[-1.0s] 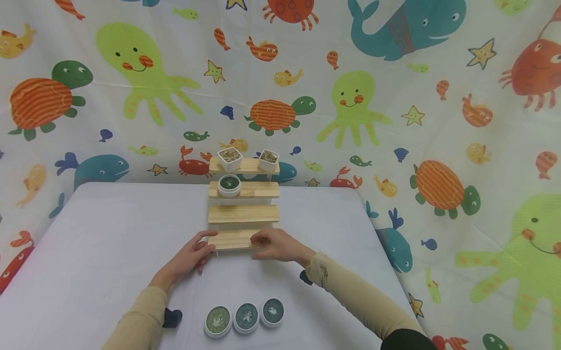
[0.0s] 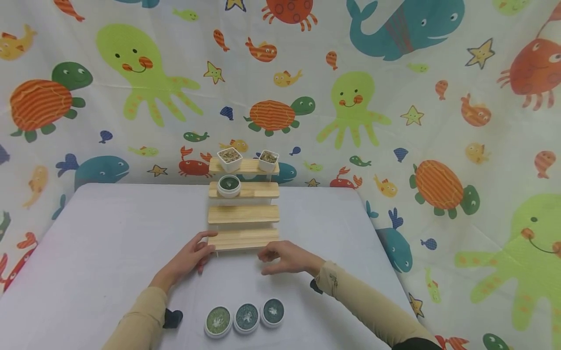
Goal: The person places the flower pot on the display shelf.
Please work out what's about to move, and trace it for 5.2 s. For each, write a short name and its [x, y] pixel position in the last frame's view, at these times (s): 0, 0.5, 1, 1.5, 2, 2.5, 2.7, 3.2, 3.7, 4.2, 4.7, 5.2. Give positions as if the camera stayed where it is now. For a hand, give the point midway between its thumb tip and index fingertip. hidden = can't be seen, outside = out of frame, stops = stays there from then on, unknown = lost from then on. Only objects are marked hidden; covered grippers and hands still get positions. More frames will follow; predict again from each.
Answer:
round white pot with dark green top: [273, 312] [273, 312] [273, 312] [273, 312] [273, 312] [274, 312] [274, 312] [274, 304] [274, 278] [276, 246] [278, 226] [279, 210]
right hand: [255, 267] [262, 280] [265, 293] [266, 305] [268, 314] [268, 314] [268, 314] [270, 307] [270, 283] [270, 252] [271, 230] [274, 215]

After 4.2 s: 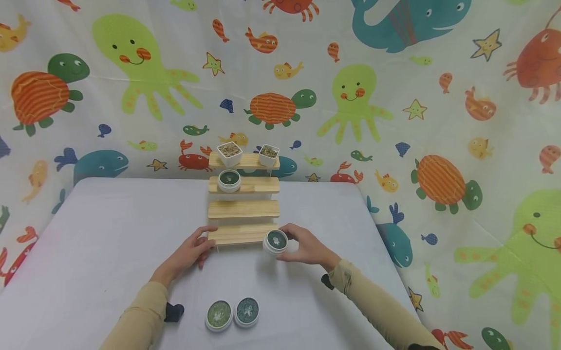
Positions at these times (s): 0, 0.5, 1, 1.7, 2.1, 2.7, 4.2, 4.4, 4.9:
round white pot with dark green top: [276, 241] [278, 221] [279, 205] [279, 189] [274, 184] [269, 179] [265, 178] stops
right hand: [269, 247] [271, 225] [274, 210] [273, 195] [268, 190] [263, 186] stops

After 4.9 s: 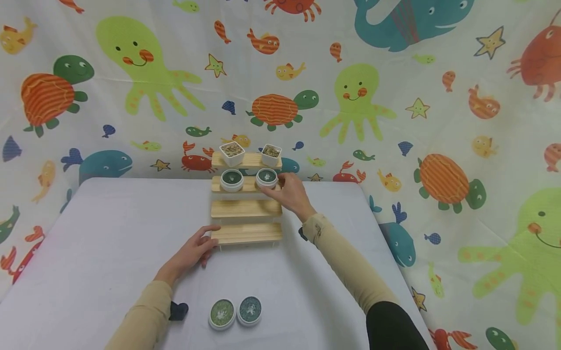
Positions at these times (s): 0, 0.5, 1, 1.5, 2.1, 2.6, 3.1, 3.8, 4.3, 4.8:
right hand: [263, 185] [267, 187] [269, 193] [269, 199] [269, 210] [266, 219] [262, 230] [259, 237] [255, 244] [252, 255]

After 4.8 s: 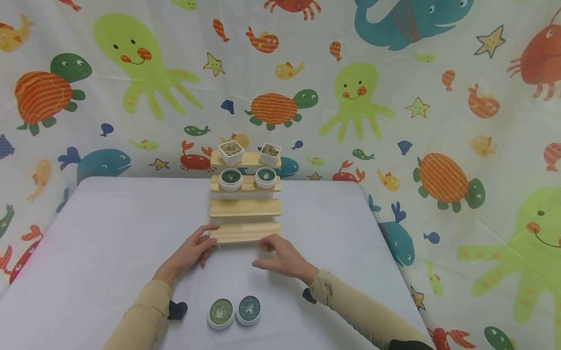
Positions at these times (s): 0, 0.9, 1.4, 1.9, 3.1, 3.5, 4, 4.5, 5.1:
round white pot with teal top: [248, 309] [248, 309] [248, 309] [248, 309] [249, 310] [249, 310] [249, 303] [249, 284] [252, 267]
right hand: [251, 254] [249, 269] [249, 279] [248, 293] [246, 314] [246, 313] [246, 306] [246, 289] [248, 272]

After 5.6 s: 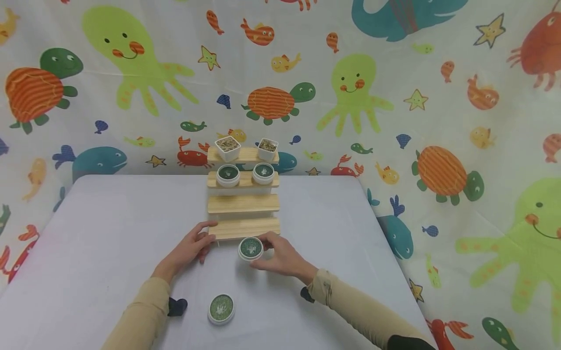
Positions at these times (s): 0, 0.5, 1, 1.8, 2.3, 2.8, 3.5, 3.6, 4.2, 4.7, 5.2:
round white pot with teal top: [251, 249] [249, 239] [246, 230] [245, 214] [241, 207] [238, 204] [233, 202] stops
right hand: [246, 255] [245, 245] [242, 234] [240, 218] [236, 212] [233, 208] [228, 206] [227, 205] [224, 207] stops

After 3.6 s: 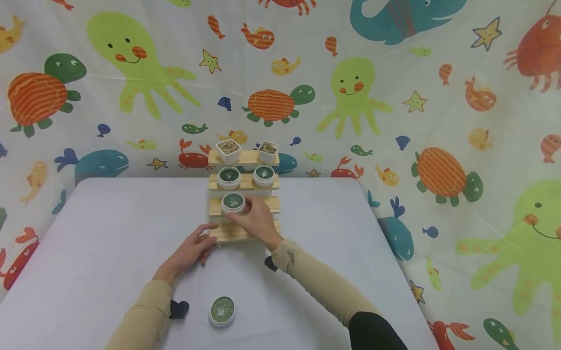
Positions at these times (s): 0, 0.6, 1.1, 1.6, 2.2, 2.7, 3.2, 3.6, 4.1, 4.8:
right hand: [228, 207] [225, 209] [225, 210] [225, 210] [230, 211] [232, 214] [233, 221] [232, 228] [232, 235] [233, 253]

